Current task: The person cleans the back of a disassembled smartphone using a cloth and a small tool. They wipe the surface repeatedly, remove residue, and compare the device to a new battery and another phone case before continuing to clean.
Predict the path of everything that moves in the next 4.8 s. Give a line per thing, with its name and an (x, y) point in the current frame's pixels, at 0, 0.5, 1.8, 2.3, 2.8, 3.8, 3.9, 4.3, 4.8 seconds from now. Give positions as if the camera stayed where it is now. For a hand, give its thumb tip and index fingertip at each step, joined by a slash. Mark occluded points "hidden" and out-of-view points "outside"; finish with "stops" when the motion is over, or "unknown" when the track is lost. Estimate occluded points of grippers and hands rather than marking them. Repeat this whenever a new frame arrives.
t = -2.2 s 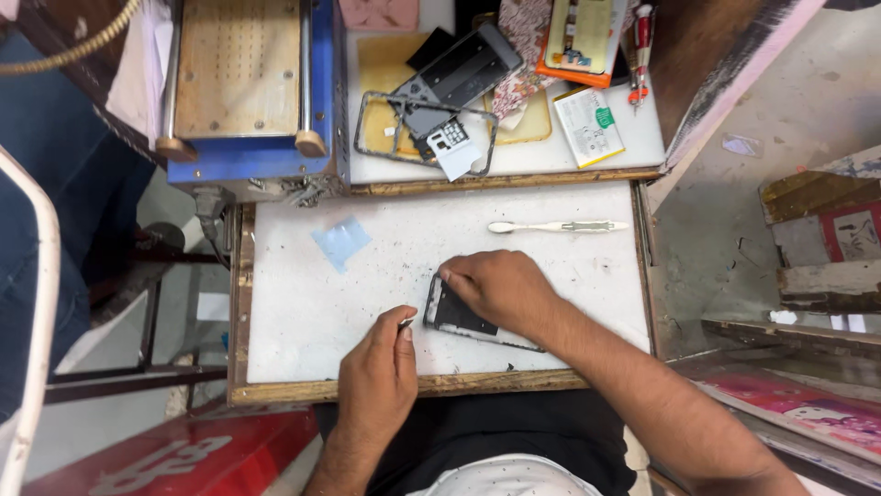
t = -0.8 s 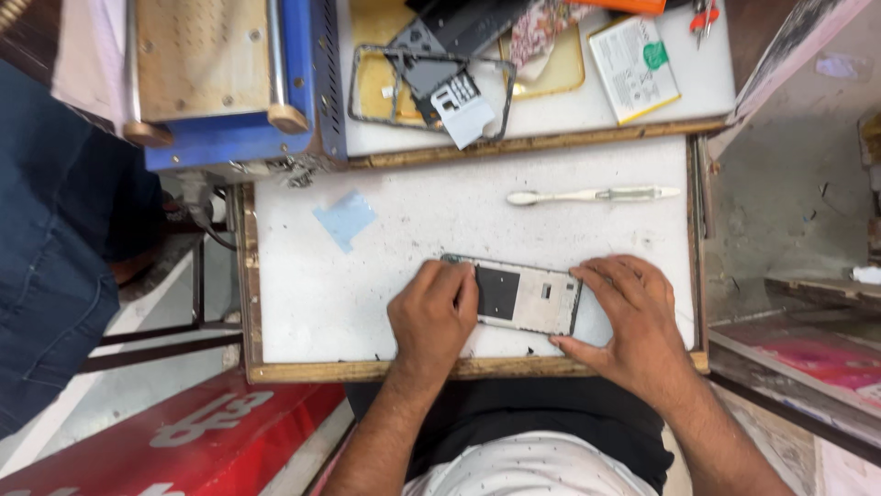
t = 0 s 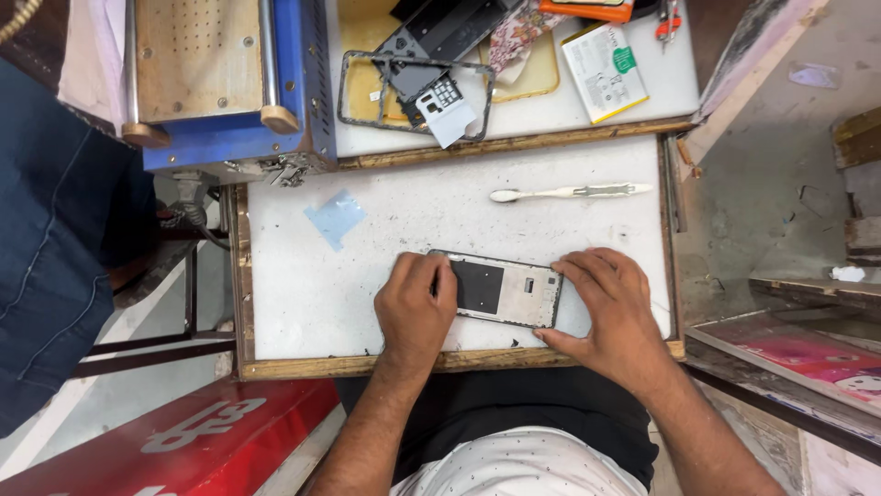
disassembled smartphone frame: (496, 289) (494, 288) (485, 278) (491, 289) (478, 287) (471, 279) (468, 276) (470, 281) (470, 286)
left hand: (445, 261)/(442, 257) (455, 264)/(452, 260) (421, 242)/(417, 243) (361, 292)/(354, 285) (371, 293)/(373, 275) (411, 300)/(416, 287) (436, 297)/(440, 284) (517, 278)/(522, 264) (513, 335)/(529, 317)
right hand: (543, 334)/(560, 265) (542, 336)/(560, 264) (532, 330)/(553, 258) (526, 302)/(535, 249) (443, 260)/(434, 238) (535, 328)/(555, 243) (528, 332)/(542, 251) (529, 327)/(538, 250) (533, 327)/(539, 257)

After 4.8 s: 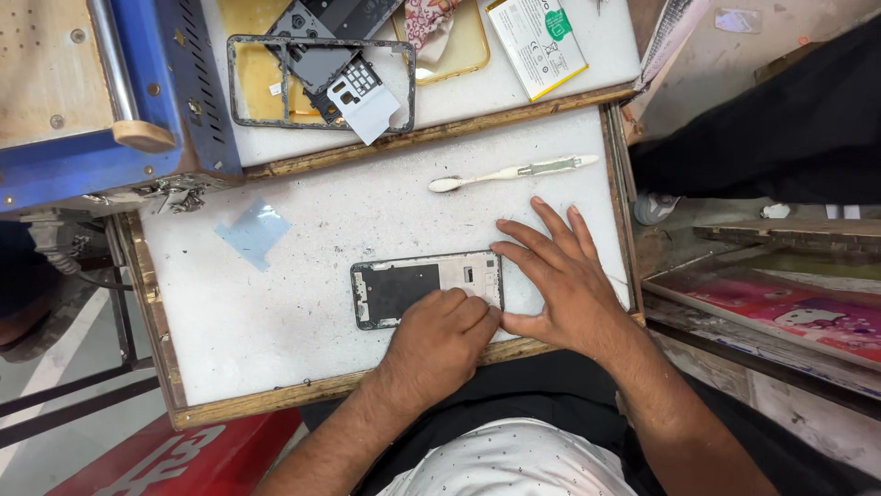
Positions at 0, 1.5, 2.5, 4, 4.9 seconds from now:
disassembled smartphone frame: (427, 289) (443, 377) (434, 293) (432, 301) (425, 302)
left hand: (480, 333)/(494, 313) (387, 412)/(384, 399) (384, 316)/(382, 303) (377, 247)/(374, 247) (387, 258)/(384, 258)
right hand: (500, 320)/(496, 245) (572, 407)/(581, 307) (493, 327)/(478, 298) (486, 333)/(472, 311) (477, 329)/(466, 312)

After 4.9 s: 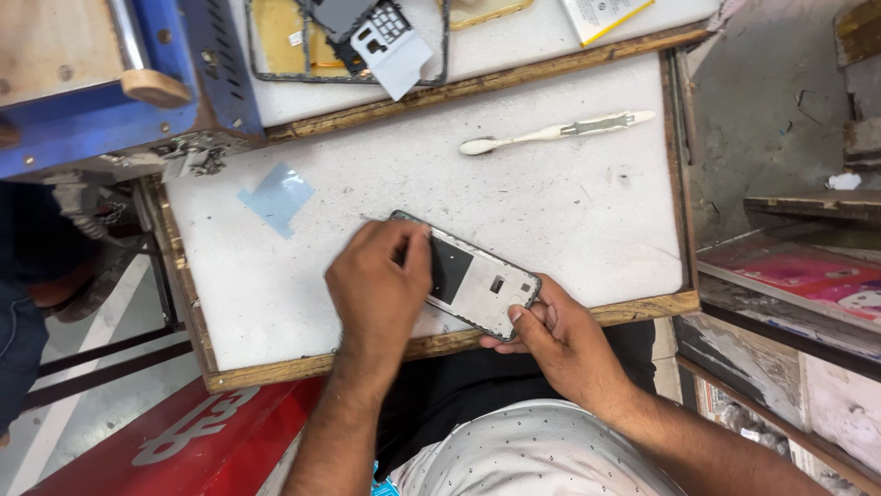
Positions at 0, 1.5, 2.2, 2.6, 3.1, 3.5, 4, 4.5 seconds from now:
disassembled smartphone frame: (460, 277) (481, 303) (447, 257) (445, 264) (444, 269) (455, 265) (450, 262) (474, 266)
left hand: (421, 229)/(418, 228) (433, 312)/(435, 324) (493, 248)/(484, 236) (514, 251)/(507, 239) (493, 241)/(486, 242) (369, 248)/(368, 258) (473, 238)/(473, 244) (311, 292)/(315, 279)
right hand: (515, 308)/(503, 288) (535, 314)/(526, 237) (507, 259)/(496, 245) (506, 264)/(495, 253) (504, 274)/(496, 256) (507, 275)/(495, 257) (504, 274)/(495, 251) (522, 284)/(526, 259)

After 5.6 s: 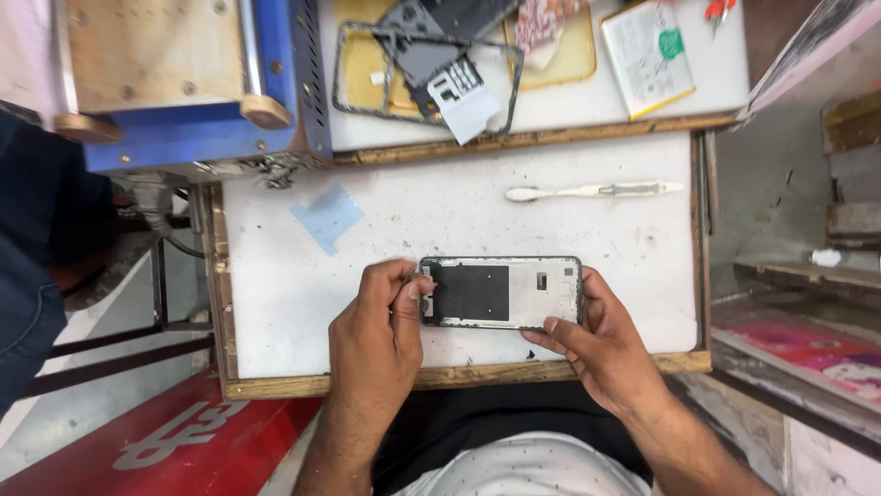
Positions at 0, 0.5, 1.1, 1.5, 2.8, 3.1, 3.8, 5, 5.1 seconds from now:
disassembled smartphone frame: (500, 292) (495, 334) (492, 339) (490, 338) (481, 330) (474, 327) (490, 321) (482, 240) (474, 251)
left hand: (419, 288)/(414, 264) (428, 288)/(422, 278) (429, 286)/(423, 277) (430, 285)/(424, 277) (472, 304)/(471, 310) (562, 364)/(556, 364) (420, 337)/(412, 340) (513, 240)/(508, 222) (515, 229)/(510, 214)
right hand: (554, 323)/(552, 274) (544, 362)/(533, 330) (539, 369)/(527, 337) (539, 371)/(529, 336) (532, 367)/(519, 339) (534, 370)/(530, 330) (552, 347)/(539, 306) (497, 263)/(490, 236) (492, 271)/(487, 242)

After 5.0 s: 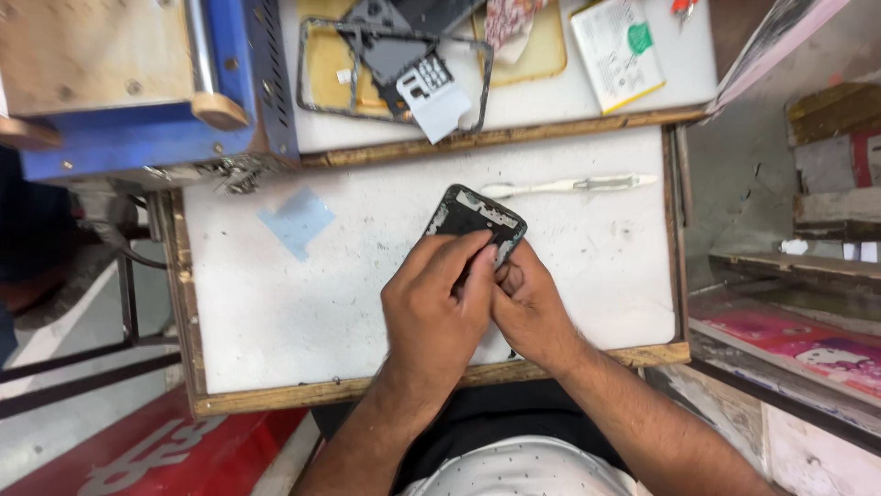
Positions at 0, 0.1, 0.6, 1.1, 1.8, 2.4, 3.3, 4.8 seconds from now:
disassembled smartphone frame: (461, 252) (454, 264) (454, 264) (453, 263) (448, 263) (451, 266) (448, 269) (445, 276)
left hand: (490, 254)/(485, 236) (492, 243)/(487, 227) (494, 242)/(491, 232) (492, 234)/(483, 224) (508, 241)/(500, 232) (498, 239)/(490, 228) (514, 252)/(508, 239) (479, 255)/(471, 236)
right hand: (477, 275)/(469, 248) (473, 283)/(467, 254) (474, 288)/(470, 258) (474, 285)/(471, 266) (471, 288)/(474, 270) (471, 286)/(472, 258) (472, 290)/(473, 282) (467, 299)/(457, 264)

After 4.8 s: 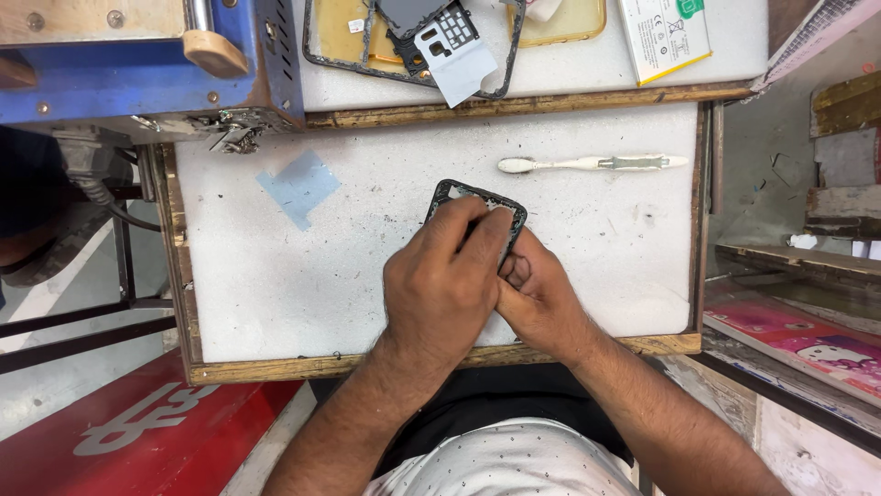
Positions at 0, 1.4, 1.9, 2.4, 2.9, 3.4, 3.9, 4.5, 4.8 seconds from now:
disassembled smartphone frame: (461, 251) (459, 264) (459, 265) (464, 265) (464, 290) (469, 271) (491, 276) (477, 274) (477, 273)
left hand: (502, 230)/(496, 208) (495, 236)/(501, 222) (503, 256)/(504, 239) (493, 280)/(492, 274) (397, 291)/(405, 269) (413, 288)/(407, 270) (421, 249)/(413, 237) (472, 260)/(469, 247) (521, 271)/(511, 260)
right hand: (483, 276)/(474, 238) (482, 279)/(473, 248) (491, 279)/(477, 256) (488, 277)/(480, 249) (479, 286)/(467, 227) (531, 254)/(483, 200) (534, 340)/(566, 259) (530, 336)/(561, 259) (532, 337)/(558, 260)

